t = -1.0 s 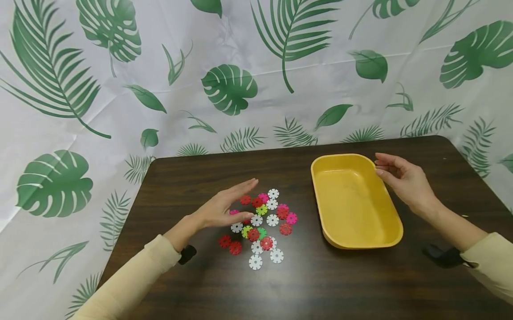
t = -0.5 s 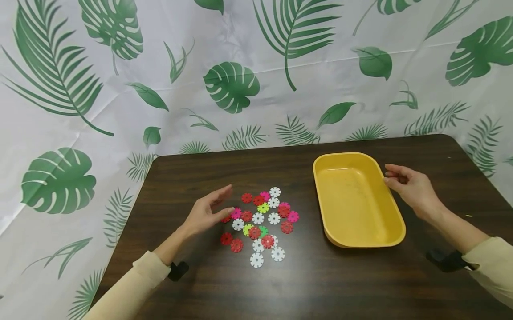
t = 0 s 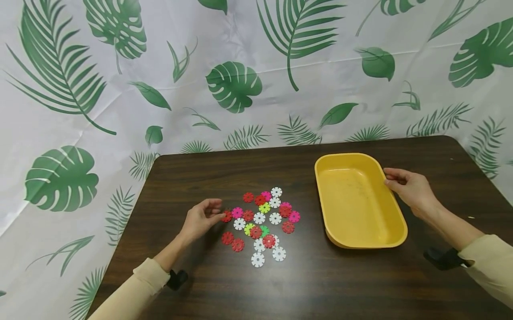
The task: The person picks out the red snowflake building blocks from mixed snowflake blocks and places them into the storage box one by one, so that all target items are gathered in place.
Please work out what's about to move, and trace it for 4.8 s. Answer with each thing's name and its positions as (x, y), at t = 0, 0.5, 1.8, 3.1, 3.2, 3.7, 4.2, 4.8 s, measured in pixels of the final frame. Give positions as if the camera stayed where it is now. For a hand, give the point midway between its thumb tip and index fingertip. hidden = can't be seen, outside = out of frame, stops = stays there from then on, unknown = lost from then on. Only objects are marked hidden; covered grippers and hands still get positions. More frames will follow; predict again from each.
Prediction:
red snowflake block: (227, 216) (226, 216) (226, 216) (228, 210) (229, 207) (266, 184) (326, 166) (361, 167)
left hand: (225, 209) (226, 213) (229, 216) (229, 209) (231, 206) (267, 182) (327, 165) (361, 164)

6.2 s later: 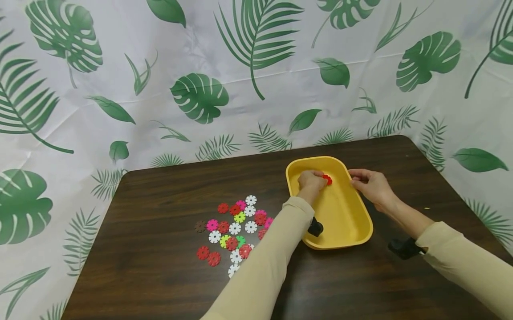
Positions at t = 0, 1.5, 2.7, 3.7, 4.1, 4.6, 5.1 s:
left hand: (327, 180) (333, 173) (292, 172) (218, 219) (206, 235) (204, 243) (206, 249)

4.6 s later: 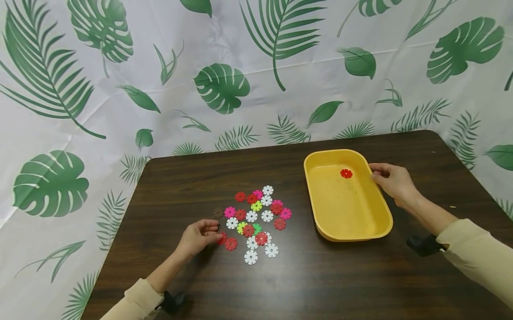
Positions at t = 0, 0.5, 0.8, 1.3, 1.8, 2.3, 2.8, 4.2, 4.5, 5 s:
red snowflake block: (222, 238) (222, 238) (222, 237) (222, 238) (221, 238) (221, 237) (220, 236) (320, 175) (343, 168) (352, 168)
left hand: (222, 230) (224, 236) (225, 237) (226, 238) (226, 239) (225, 237) (224, 237) (320, 172) (344, 166) (353, 168)

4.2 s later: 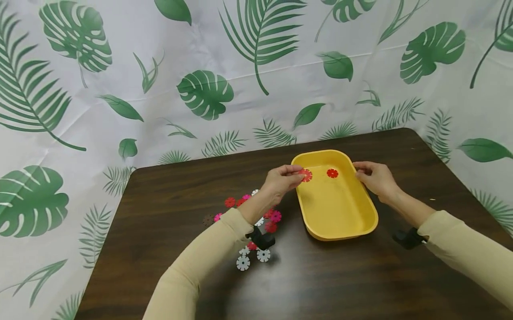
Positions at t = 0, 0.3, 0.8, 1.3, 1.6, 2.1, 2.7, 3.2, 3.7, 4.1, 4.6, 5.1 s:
red snowflake block: (305, 175) (327, 167) (336, 167) (338, 178) (336, 180) stops
left hand: (306, 172) (328, 165) (337, 167) (339, 175) (337, 179) (337, 180) (339, 180) (340, 174) (335, 166) (308, 169) (275, 186) (246, 210)

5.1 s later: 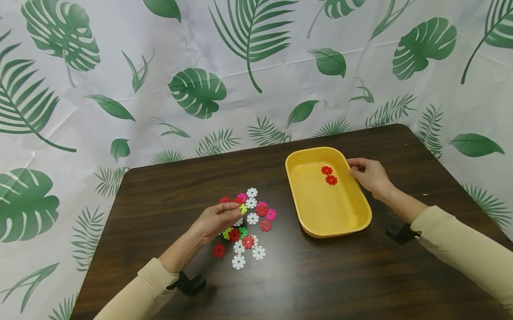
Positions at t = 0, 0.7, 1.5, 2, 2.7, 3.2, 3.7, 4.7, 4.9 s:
red snowflake block: (219, 251) (219, 251) (220, 250) (221, 247) (221, 247) (222, 245) (236, 219) (324, 181) (329, 181)
left hand: (241, 209) (222, 234) (224, 245) (225, 248) (225, 247) (225, 245) (239, 217) (325, 179) (331, 180)

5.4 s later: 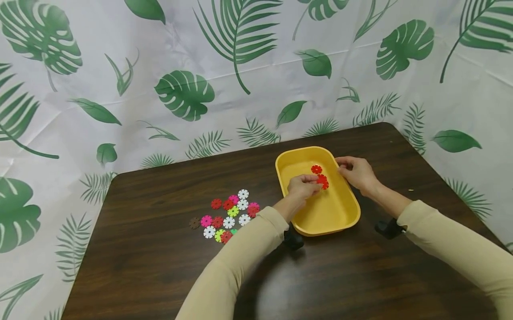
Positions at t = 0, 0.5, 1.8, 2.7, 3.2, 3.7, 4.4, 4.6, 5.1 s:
left hand: (323, 182) (324, 185) (324, 187) (301, 183) (255, 192) (227, 202) (210, 208) stops

